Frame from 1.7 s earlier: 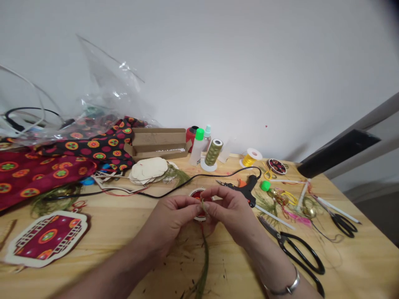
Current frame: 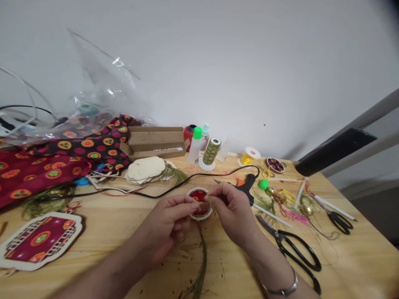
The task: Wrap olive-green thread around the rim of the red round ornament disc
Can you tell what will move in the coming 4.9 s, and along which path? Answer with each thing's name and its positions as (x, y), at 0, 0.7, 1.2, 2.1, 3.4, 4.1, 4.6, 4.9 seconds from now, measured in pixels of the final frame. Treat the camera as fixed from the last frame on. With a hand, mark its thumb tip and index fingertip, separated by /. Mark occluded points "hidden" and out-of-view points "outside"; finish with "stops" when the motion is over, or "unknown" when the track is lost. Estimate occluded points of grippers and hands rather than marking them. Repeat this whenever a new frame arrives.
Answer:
olive-green thread bundle: (208, 200) (209, 205) (209, 200) (211, 197) (203, 204) stops
left hand: (201, 204)/(200, 211) (207, 219)/(214, 223) (202, 218)/(212, 210) (183, 194)/(189, 207) (193, 208)/(206, 209) (203, 205)/(204, 214) (204, 208)/(205, 214) (204, 209)/(205, 214)
right hand: (210, 198)/(208, 201) (208, 197)/(211, 200) (210, 196)/(210, 199) (212, 194)/(213, 197) (205, 204)/(204, 209) (206, 204)/(203, 208) (205, 205)/(202, 210) (200, 205)/(202, 208)

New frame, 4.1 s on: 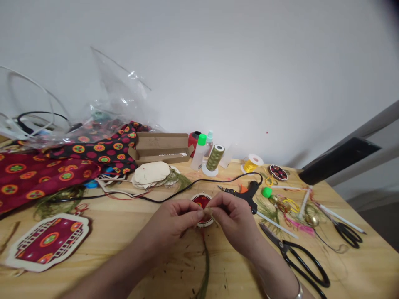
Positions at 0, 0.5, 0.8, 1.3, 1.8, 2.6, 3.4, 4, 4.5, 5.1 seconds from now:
olive-green thread bundle: (206, 211) (207, 212) (207, 211) (205, 198) (198, 195) (206, 203) (213, 204) stops
left hand: (208, 210)/(208, 219) (209, 213)/(209, 219) (209, 214)/(209, 219) (203, 204)/(204, 208) (198, 198)/(199, 205) (208, 207)/(210, 217) (211, 211)/(212, 218) (209, 212)/(211, 218) (211, 212)/(213, 218) (209, 212)/(213, 214)
right hand: (210, 209)/(208, 213) (210, 210)/(207, 215) (205, 210)/(206, 212) (208, 200)/(207, 216) (194, 238)/(193, 247) (202, 204)/(204, 204) (207, 203)/(210, 209) (207, 203)/(210, 209) (207, 204)/(212, 209) (207, 206)/(210, 214)

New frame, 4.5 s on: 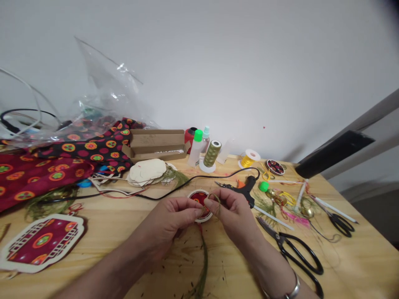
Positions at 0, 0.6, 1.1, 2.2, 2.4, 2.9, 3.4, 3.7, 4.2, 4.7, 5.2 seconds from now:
olive-green thread bundle: (211, 200) (208, 200) (207, 198) (217, 189) (215, 190) (206, 197) (206, 199) (204, 203) (203, 204) (201, 199) (194, 202)
left hand: (207, 209)/(210, 215) (206, 209)/(210, 211) (205, 205)/(206, 210) (204, 223)/(216, 229) (202, 223)/(216, 227) (198, 199)/(205, 188) (203, 207)/(210, 207) (205, 207)/(209, 212) (204, 208)/(208, 212) (199, 198)/(202, 204) (195, 195)/(197, 201)
right hand: (203, 201)/(208, 206) (203, 203)/(206, 211) (209, 198)/(209, 207) (213, 189)/(218, 201) (212, 191)/(218, 202) (201, 200)/(207, 213) (201, 200)/(206, 209) (200, 201)/(205, 207) (200, 201)/(205, 207) (206, 201)/(203, 208) (196, 218)/(192, 228)

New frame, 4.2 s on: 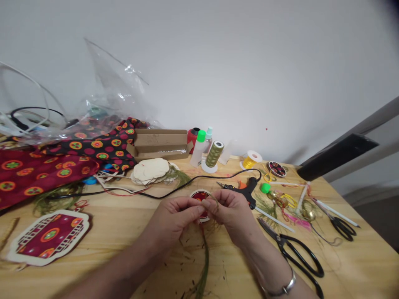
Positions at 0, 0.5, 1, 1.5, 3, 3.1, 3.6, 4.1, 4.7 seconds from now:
olive-green thread bundle: (206, 204) (204, 199) (197, 202) (201, 196) (209, 204) (209, 204) (208, 207) (211, 199) (218, 193)
left hand: (207, 208)/(211, 212) (202, 198)/(205, 203) (198, 195)/(200, 201) (199, 199)/(199, 204) (213, 211)/(216, 213) (212, 211)/(216, 212) (210, 208)/(212, 212) (211, 206)/(213, 209) (199, 197)/(201, 198)
right hand: (203, 201)/(207, 207) (208, 201)/(206, 208) (199, 217)/(195, 228) (215, 197)/(206, 193) (207, 203)/(211, 208) (206, 203)/(209, 207) (206, 205)/(208, 208) (213, 195)/(215, 203) (215, 191)/(220, 201)

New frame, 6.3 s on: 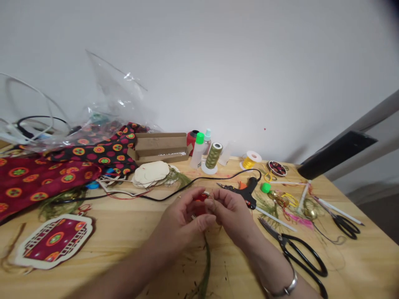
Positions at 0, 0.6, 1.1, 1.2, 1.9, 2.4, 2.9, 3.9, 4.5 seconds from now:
olive-green thread bundle: (207, 198) (210, 197) (209, 199) (208, 200) (206, 203) (206, 206) (204, 200) stops
left hand: (209, 212)/(207, 189) (205, 206)/(212, 213) (190, 194)/(194, 178) (194, 196)/(201, 184) (208, 206)/(215, 210) (208, 207)/(211, 212) (205, 203)/(206, 205) (201, 198)/(201, 201) (198, 198)/(197, 203)
right hand: (204, 200)/(210, 208) (207, 196)/(214, 207) (203, 201)/(212, 211) (201, 204)/(211, 214) (203, 201)/(210, 209) (202, 202)/(210, 210) (204, 202)/(201, 207) (198, 212)/(207, 225) (199, 217)/(204, 232)

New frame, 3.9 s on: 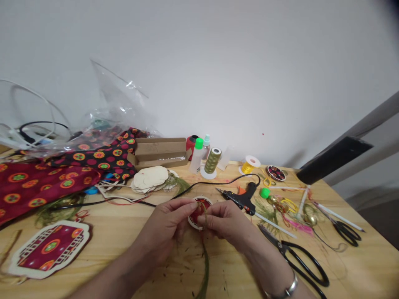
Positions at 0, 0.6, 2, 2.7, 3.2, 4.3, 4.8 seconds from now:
left hand: (200, 204)/(201, 207) (198, 204)/(196, 209) (203, 208)/(206, 213) stops
right hand: (197, 218)/(206, 231) (198, 223)/(204, 239) (207, 208)/(200, 215) (203, 215)/(205, 218) (207, 210)/(211, 211) (205, 213)/(201, 204) (205, 215)/(201, 206)

